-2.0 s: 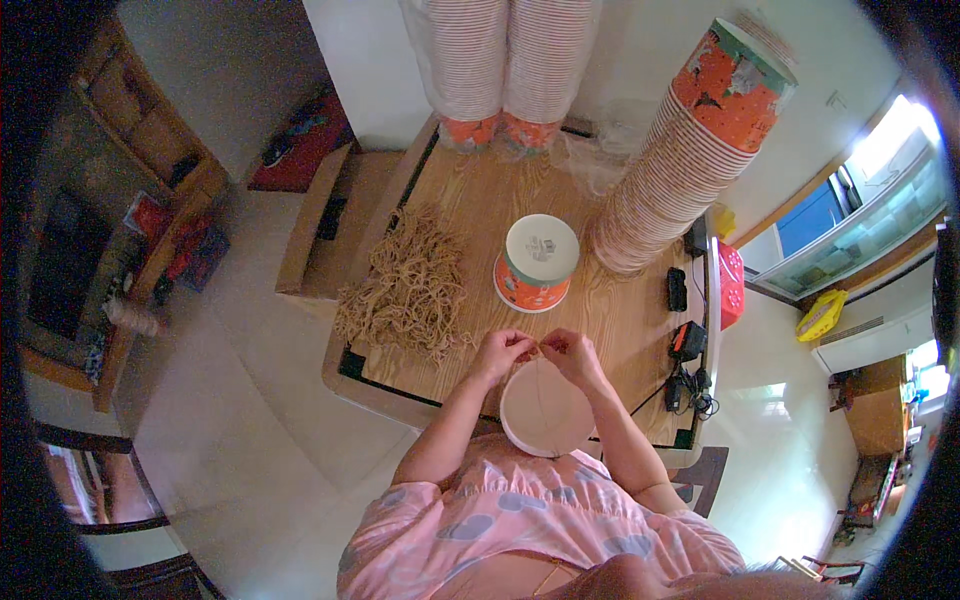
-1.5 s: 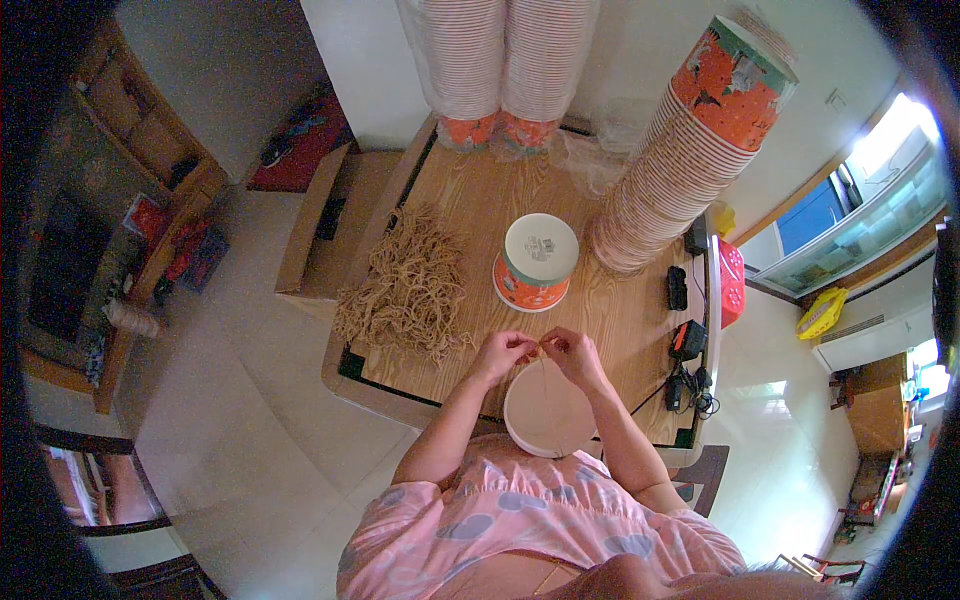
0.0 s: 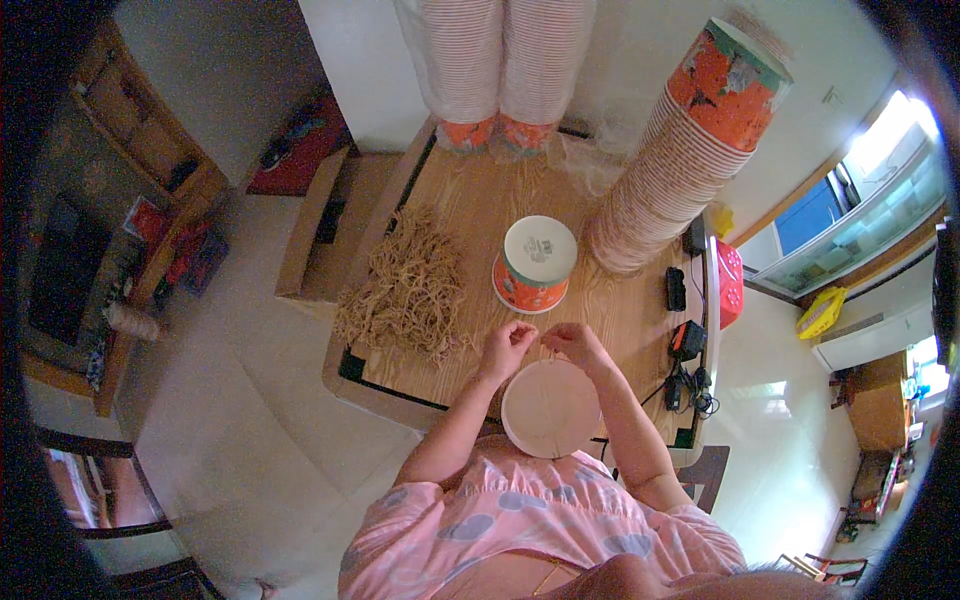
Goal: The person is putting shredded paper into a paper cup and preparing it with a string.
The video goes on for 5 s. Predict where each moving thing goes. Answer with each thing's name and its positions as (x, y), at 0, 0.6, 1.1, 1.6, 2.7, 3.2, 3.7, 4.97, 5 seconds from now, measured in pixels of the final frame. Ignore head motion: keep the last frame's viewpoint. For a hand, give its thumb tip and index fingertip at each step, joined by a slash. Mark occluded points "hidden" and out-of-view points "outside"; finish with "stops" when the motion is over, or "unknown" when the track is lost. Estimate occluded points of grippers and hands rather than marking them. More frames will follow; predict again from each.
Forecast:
piece of brown twine: (547, 387) (547, 388) (542, 384) (541, 393) (531, 405) (528, 407) (529, 406) (549, 377) (549, 377)
left hand: (533, 334)/(531, 333) (527, 340)/(525, 342) (542, 347)/(540, 344) (538, 344)/(537, 344) (527, 346)/(524, 345) (538, 349)/(537, 348) (532, 349)/(530, 348) (530, 378)/(534, 373) (530, 378)/(533, 374)
right hand: (545, 340)/(544, 342) (549, 344)/(548, 348) (551, 354)/(548, 358) (548, 348)/(546, 356) (548, 358)/(546, 361) (547, 351)/(543, 358) (548, 362)/(547, 364) (562, 381)/(563, 376) (562, 382)/(564, 376)

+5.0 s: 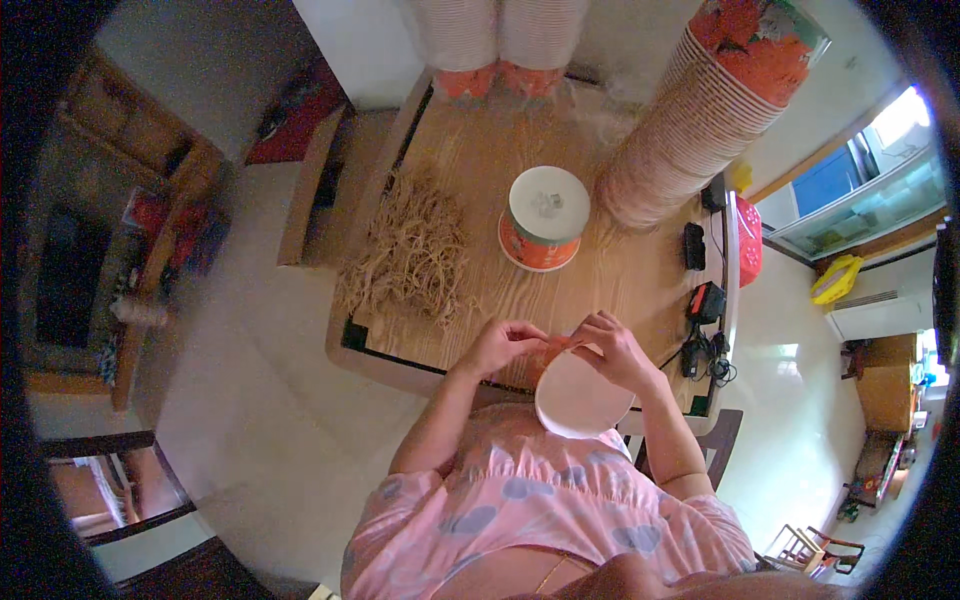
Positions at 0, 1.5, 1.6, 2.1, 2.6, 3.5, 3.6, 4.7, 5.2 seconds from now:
orange printed paper cup: (579, 388) (581, 393) (581, 393) (580, 373) (583, 371) (589, 339) (597, 333) (764, 19) (758, 26)
piece of brown twine: (561, 345) (580, 397) (580, 396) (564, 350) (592, 353) (594, 314) (603, 312) hidden hidden
left hand: (541, 345)/(545, 340) (545, 339)/(543, 337) (544, 337)/(541, 334) (545, 323)/(547, 312) (548, 357)/(532, 321) (540, 326)/(555, 301) (547, 321)/(563, 297) (499, 300)/(497, 277) (509, 302)/(508, 281)
right hand: (576, 351)/(577, 345) (569, 356)/(569, 347) (568, 355)/(568, 345) (574, 365)/(580, 341) (604, 330)/(596, 340) (646, 308)/(645, 295) (658, 315)/(652, 287) (825, 42)/(822, 7) (817, 55)/(812, 20)

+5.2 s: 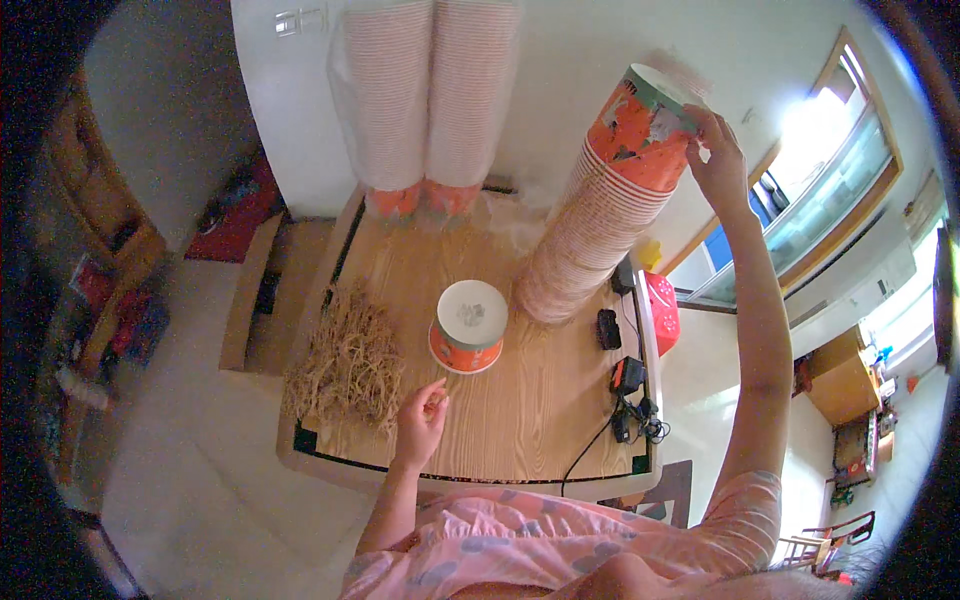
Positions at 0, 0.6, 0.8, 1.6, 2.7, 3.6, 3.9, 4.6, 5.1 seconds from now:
orange printed paper cup: (470, 325) (470, 325) (471, 324) (490, 341) (509, 401) (518, 387) (537, 378) (561, 399) (541, 381)
short stack of orange paper cups: hidden hidden hidden hidden hidden (488, 358) (473, 335) (444, 317) (444, 317)
left hand: (445, 401)/(442, 382) (440, 377)/(438, 371) (432, 345)/(432, 339) (440, 336)/(440, 344) (478, 375)/(481, 374) (465, 347)/(466, 353) (421, 315)/(430, 321) (412, 331)/(396, 323) (390, 405)/(386, 400)
right hand: (692, 139)/(688, 109) (558, 324)/(556, 315) (522, 347)/(519, 341) (523, 329)/(520, 329) (517, 356)/(513, 359) (510, 392)/(502, 385) (533, 367)/(524, 354) (571, 376)/(568, 338) (595, 388)/(574, 358)

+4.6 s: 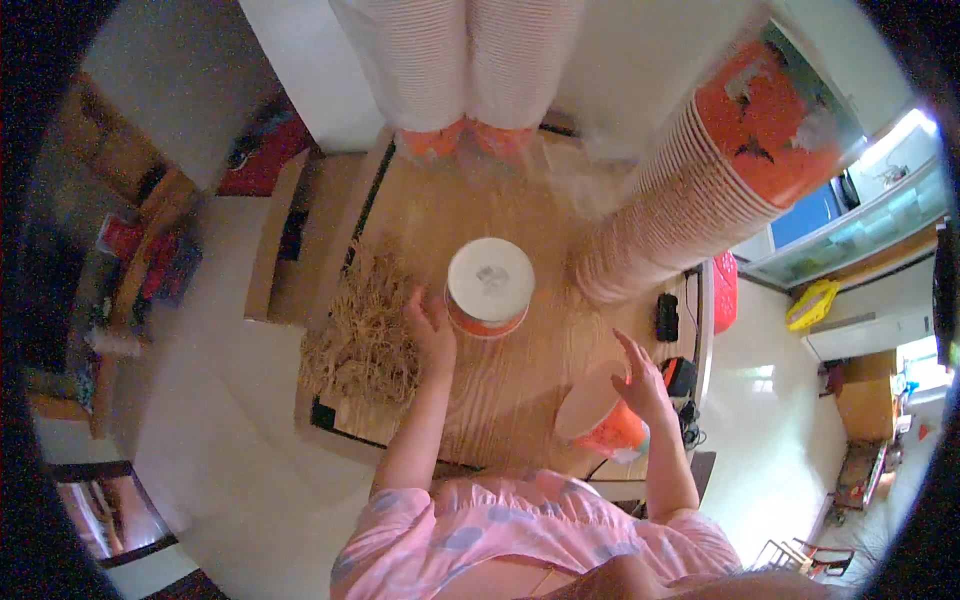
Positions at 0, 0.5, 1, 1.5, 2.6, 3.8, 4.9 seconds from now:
orange printed paper cup: (603, 412) (584, 393) (538, 412) (538, 425) (513, 456) (510, 456) (505, 438)
piece of brown twine: hidden hidden (431, 386) (402, 352) (515, 452) (531, 447) (539, 415)
left hand: (440, 303)/(422, 292) (411, 387)/(407, 380) (430, 390)/(426, 384) (379, 343)/(379, 340) (523, 453)/(523, 448) (530, 446)/(528, 442) (535, 415)/(530, 415)
right hand: (618, 379)/(622, 334) (643, 405)/(626, 370) (555, 463)/(548, 451) (602, 455)/(597, 444) (556, 477)/(559, 449) (552, 452)/(552, 440) (565, 406)/(557, 405)

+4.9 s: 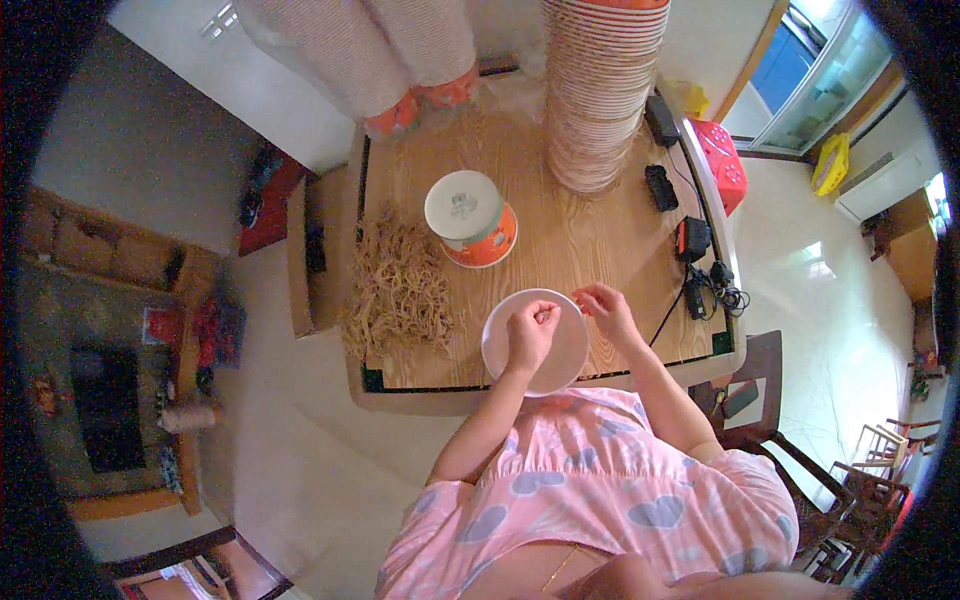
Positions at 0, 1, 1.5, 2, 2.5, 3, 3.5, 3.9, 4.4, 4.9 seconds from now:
orange printed paper cup: (535, 342) (532, 343) (529, 343) (535, 349) (567, 362) (577, 358) stops
piece of brown twine: (561, 310) (561, 303) (562, 301) (556, 299) (558, 298) (548, 293) (554, 291) (557, 305) (554, 295) (548, 303)
left hand: (556, 310)/(552, 312) (556, 307)/(553, 308) (555, 307)/(553, 306) (548, 305)/(546, 298) (556, 300)/(553, 299) (553, 301)/(548, 301) (553, 303)/(548, 305) (548, 313)/(537, 311) (552, 295)/(548, 293) (548, 307)/(550, 302)
right hand: (583, 294)/(577, 297) (570, 302)/(564, 300) (566, 300)/(565, 303) (568, 288)/(568, 292) (558, 287)/(557, 285) (553, 289)/(562, 294) (556, 285)/(570, 290) (561, 289)/(566, 291) stops

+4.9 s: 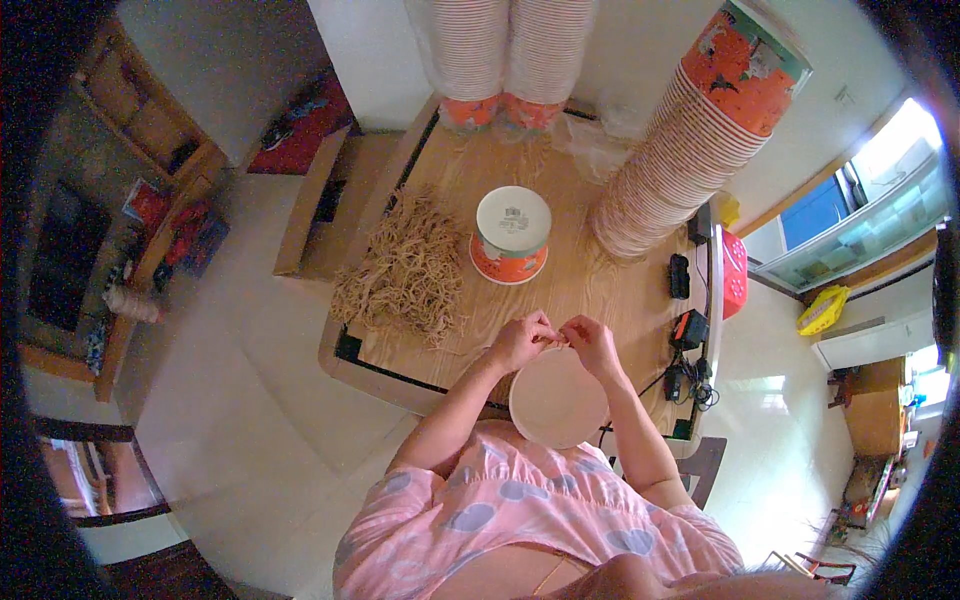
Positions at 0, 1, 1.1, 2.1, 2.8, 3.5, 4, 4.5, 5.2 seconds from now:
piece of brown twine: (552, 339) (472, 356) stops

